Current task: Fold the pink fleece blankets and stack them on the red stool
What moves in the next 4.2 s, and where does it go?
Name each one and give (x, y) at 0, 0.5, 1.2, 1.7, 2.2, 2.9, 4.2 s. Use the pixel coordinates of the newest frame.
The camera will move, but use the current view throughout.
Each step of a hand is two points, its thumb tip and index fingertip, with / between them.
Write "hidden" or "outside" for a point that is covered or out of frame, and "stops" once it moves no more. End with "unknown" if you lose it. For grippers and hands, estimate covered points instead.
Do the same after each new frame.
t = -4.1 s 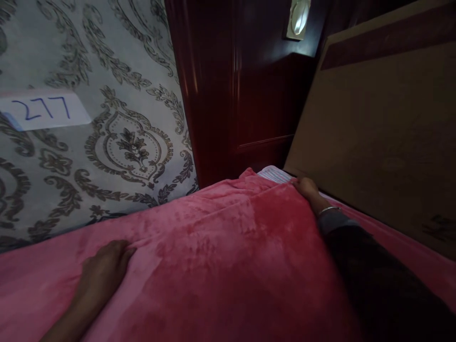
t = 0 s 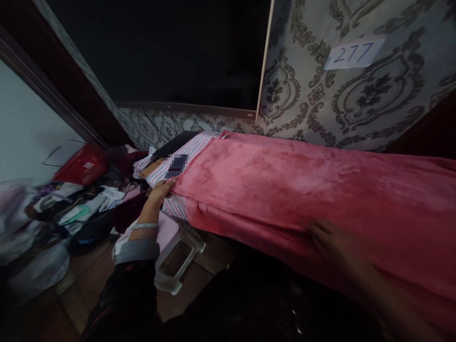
pink fleece blanket: (335, 195) (335, 197) (328, 201) (325, 203) (332, 204) (339, 196) (326, 201)

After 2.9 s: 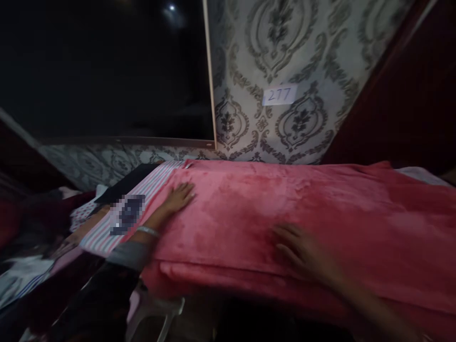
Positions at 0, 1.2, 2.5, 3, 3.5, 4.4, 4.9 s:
pink fleece blanket: (306, 219) (297, 222) (285, 219) (284, 217) (302, 218) (340, 221) (357, 220)
left hand: (194, 196)/(195, 186) (194, 200)/(191, 189) (132, 245)/(131, 242) (125, 247)/(119, 260) unknown
right hand: (280, 244)/(270, 232) (271, 175)/(270, 175) (282, 257)/(271, 243) (292, 258)/(281, 244) (287, 253)/(277, 241) (261, 192)/(259, 181) (285, 193)/(279, 177)

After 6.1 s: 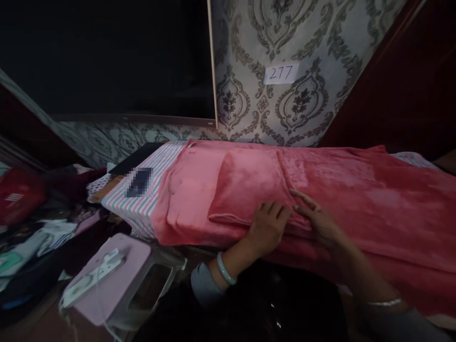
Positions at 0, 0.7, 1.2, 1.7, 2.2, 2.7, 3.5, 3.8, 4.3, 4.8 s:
pink fleece blanket: (331, 195) (340, 195) (332, 195) (332, 189) (327, 189) (327, 189) (334, 195) (342, 197) (338, 196) (331, 196)
left hand: (281, 220)/(287, 207) (208, 218)/(217, 205) (209, 188)/(210, 184) (229, 152)/(226, 150) (229, 154)/(227, 148) (244, 166)/(241, 156) (241, 191)/(242, 176) (224, 189)/(220, 179) (216, 200)/(215, 186) (240, 212)/(241, 198)
right hand: (290, 206)/(288, 191) (293, 218)/(286, 205) (292, 196)/(289, 186) (276, 160)/(275, 150) (277, 161)/(275, 153) (258, 164)/(266, 156) (266, 194)/(267, 180) (285, 208)/(286, 192) (289, 213)/(282, 198) (268, 221)/(269, 203)

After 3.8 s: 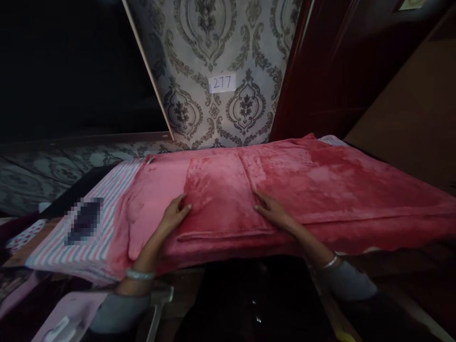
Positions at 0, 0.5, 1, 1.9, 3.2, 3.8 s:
pink fleece blanket: (292, 185) (289, 185) (284, 187) (288, 186) (286, 188) (278, 188)
left hand: (192, 204)/(187, 194) (186, 218)/(183, 203) (212, 224)/(212, 208) (252, 206)/(252, 207) (241, 236)/(242, 216) (205, 177)/(200, 169)
right hand: (253, 207)/(251, 191) (257, 210)/(249, 198) (240, 224)/(238, 206) (270, 213)/(263, 203) (243, 209)/(241, 194) (243, 211)/(240, 196)

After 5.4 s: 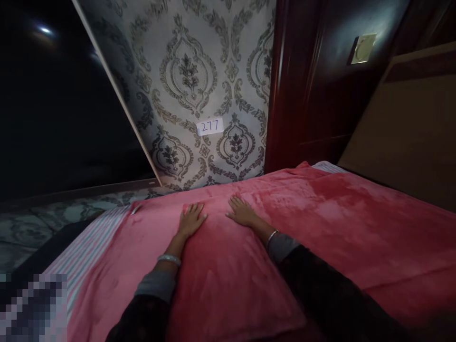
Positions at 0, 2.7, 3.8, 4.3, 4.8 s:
pink fleece blanket: (299, 233) (268, 241) (288, 246) (283, 243) (277, 240)
left hand: (205, 213)/(203, 205) (173, 220)/(168, 209) (245, 312)/(250, 309) outside/(258, 309) (240, 341)/(253, 306)
right hand: (227, 214)/(228, 201) (176, 327)/(177, 284) (260, 288)/(246, 270) (257, 286)/(244, 269) (223, 230)/(215, 216)

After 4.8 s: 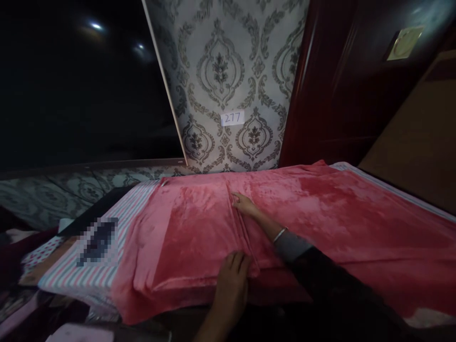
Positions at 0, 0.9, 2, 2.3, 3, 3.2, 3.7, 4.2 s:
pink fleece blanket: (278, 217) (277, 215) (279, 225) (280, 226) (278, 224) (280, 224) (275, 224) (272, 227)
left hand: (238, 276)/(251, 257) (251, 278)/(255, 260) (217, 235)/(220, 236) (212, 221)/(215, 223) (221, 285)/(228, 266) (213, 283)/(218, 263) (215, 285)/(216, 262) (214, 289)/(214, 264)
right hand: (233, 205)/(227, 194) (245, 238)/(238, 223) (257, 275)/(245, 268) (248, 252)/(243, 249) (247, 244)/(243, 245) (247, 246)/(244, 250) (207, 244)/(196, 241) (222, 242)/(213, 239)

